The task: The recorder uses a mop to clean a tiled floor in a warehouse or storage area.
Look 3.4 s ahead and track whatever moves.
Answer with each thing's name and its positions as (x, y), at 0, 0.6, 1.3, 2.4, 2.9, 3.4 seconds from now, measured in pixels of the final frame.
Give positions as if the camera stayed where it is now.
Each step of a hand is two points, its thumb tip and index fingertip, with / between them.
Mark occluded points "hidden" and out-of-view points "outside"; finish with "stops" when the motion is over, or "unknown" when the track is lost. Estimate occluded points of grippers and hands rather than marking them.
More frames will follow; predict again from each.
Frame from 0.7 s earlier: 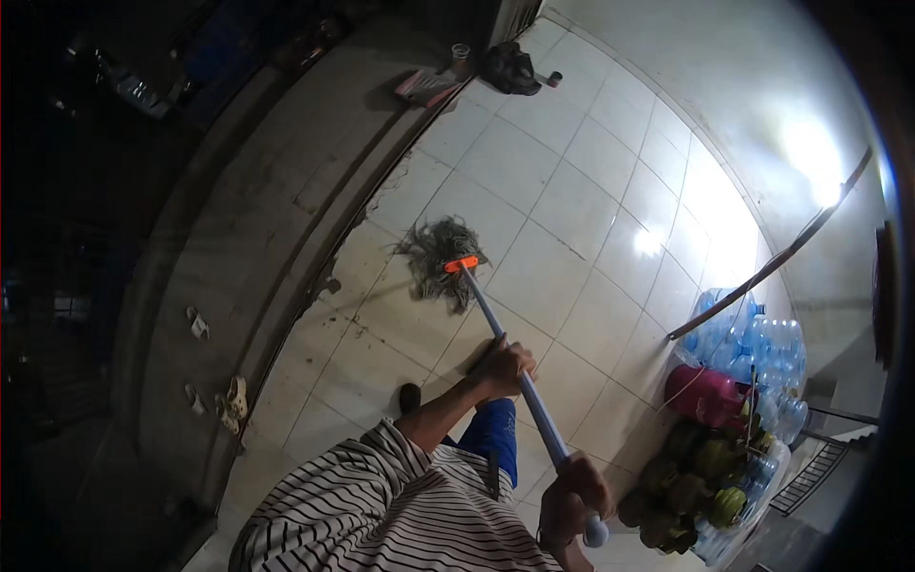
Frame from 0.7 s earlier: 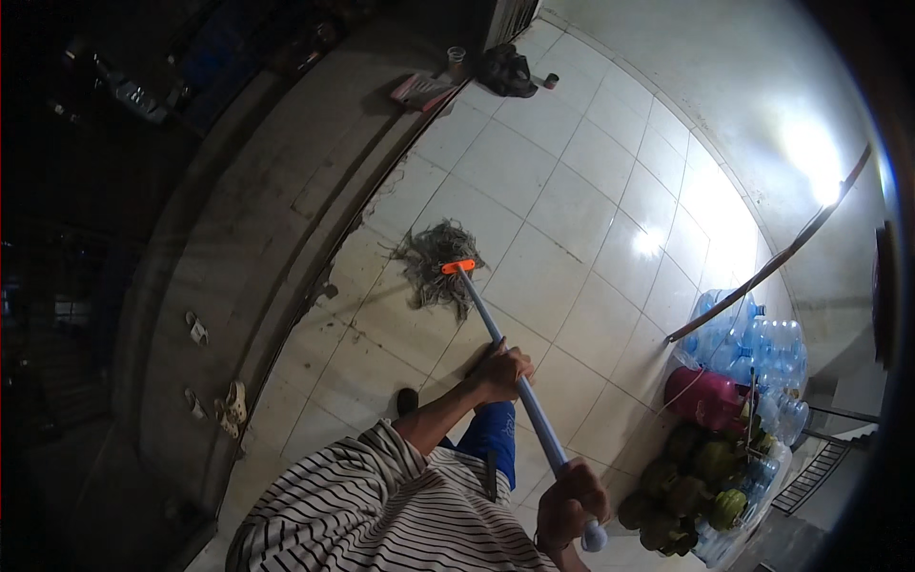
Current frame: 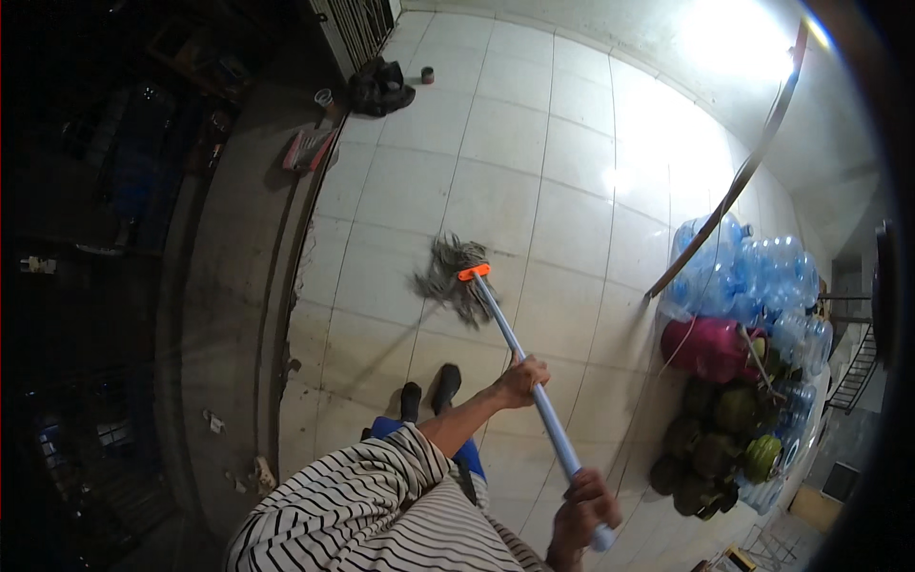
string mop with blue handle and orange clamp: (520, 355) (559, 255) (590, 161) outside outside outside
left hand: (537, 392)/(533, 390) (583, 323)/(579, 324) (613, 220)/(611, 222) (491, 23)/(488, 22) (588, 24)/(582, 23) (594, 5)/(592, 9)
right hand: (571, 498)/(572, 505) (658, 389)/(652, 412) (696, 235)/(693, 244) outside outside outside

